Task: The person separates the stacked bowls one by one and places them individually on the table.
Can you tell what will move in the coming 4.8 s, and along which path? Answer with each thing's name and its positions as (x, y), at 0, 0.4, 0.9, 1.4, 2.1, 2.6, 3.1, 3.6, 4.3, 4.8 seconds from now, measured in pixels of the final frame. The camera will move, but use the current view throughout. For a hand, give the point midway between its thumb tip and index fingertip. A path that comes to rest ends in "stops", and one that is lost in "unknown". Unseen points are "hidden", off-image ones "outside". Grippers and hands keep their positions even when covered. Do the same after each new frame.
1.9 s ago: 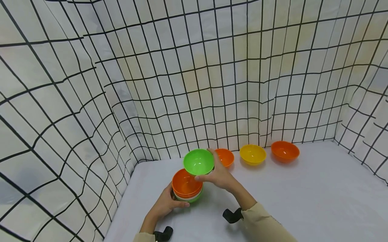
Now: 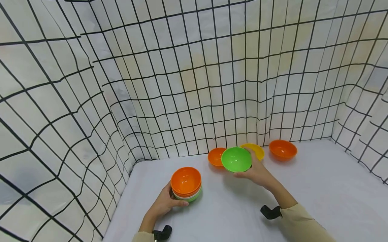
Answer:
green bowl: (236, 160) (255, 163) (273, 170) (285, 172) (298, 172) (299, 172) stops
right hand: (231, 159) (249, 163) (265, 170) (279, 171) (292, 171) (294, 171) (295, 170) (295, 170) stops

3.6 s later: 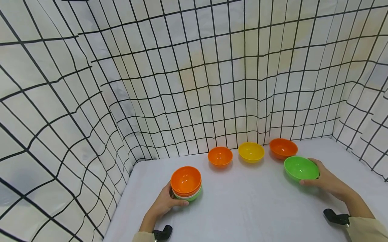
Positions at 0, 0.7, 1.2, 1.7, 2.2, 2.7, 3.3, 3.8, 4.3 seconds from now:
right hand: (296, 169) (296, 168) (298, 166) (280, 158) (225, 176) (195, 178) (184, 178) stops

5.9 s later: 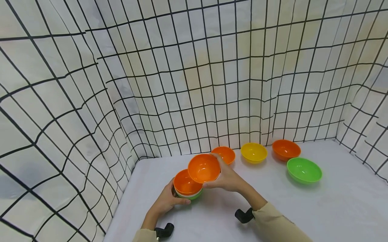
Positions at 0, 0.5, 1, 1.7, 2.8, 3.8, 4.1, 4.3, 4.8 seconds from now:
orange bowl: (204, 169) (222, 171) (242, 175) (258, 176) (264, 174) stops
right hand: (198, 168) (215, 169) (235, 173) (252, 174) (259, 173) (258, 172) (258, 172) (259, 172) (253, 166)

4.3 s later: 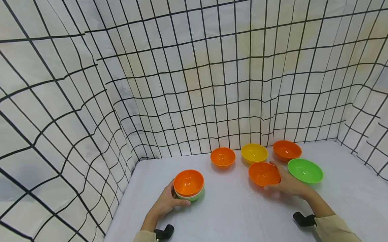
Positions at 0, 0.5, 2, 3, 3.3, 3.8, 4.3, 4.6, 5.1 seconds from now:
orange bowl: (189, 183) (189, 183) (188, 183) (189, 182) (189, 182) (190, 180) (192, 176) (196, 174) (202, 168)
right hand: (259, 173) (253, 167) (188, 181) (185, 180) (184, 180) (185, 178) (188, 175) (192, 172) (198, 167)

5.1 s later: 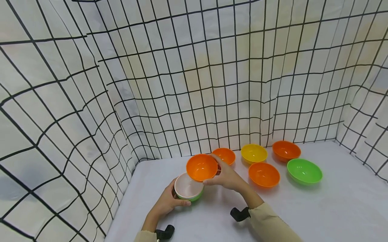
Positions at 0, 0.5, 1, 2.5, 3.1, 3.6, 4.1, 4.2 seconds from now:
orange bowl: (202, 168) (210, 172) (218, 178) (227, 181) stops
right hand: (198, 167) (206, 171) (214, 176) (223, 180) stops

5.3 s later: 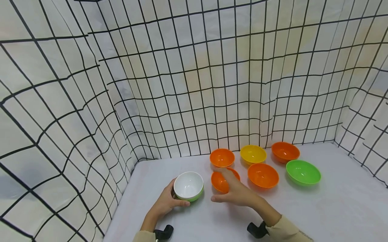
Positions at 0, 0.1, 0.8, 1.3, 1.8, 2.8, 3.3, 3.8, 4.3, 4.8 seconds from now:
white bowl: (189, 185) (189, 185) (189, 185) (188, 185) (188, 185) (191, 179) (197, 171) (201, 170) (201, 175) (198, 181)
green bowl: (193, 199) (193, 199) (190, 201) (188, 200) (187, 201) (185, 194) (189, 188) (186, 180) (185, 168) (190, 164)
left hand: (180, 188) (180, 187) (180, 188) (179, 187) (179, 188) (179, 188) (180, 184) (182, 178) (179, 171) (177, 168)
right hand: (204, 181) (200, 183) (184, 182) (184, 184) (184, 185) (186, 180) (193, 171) (198, 169) (197, 174) (193, 180)

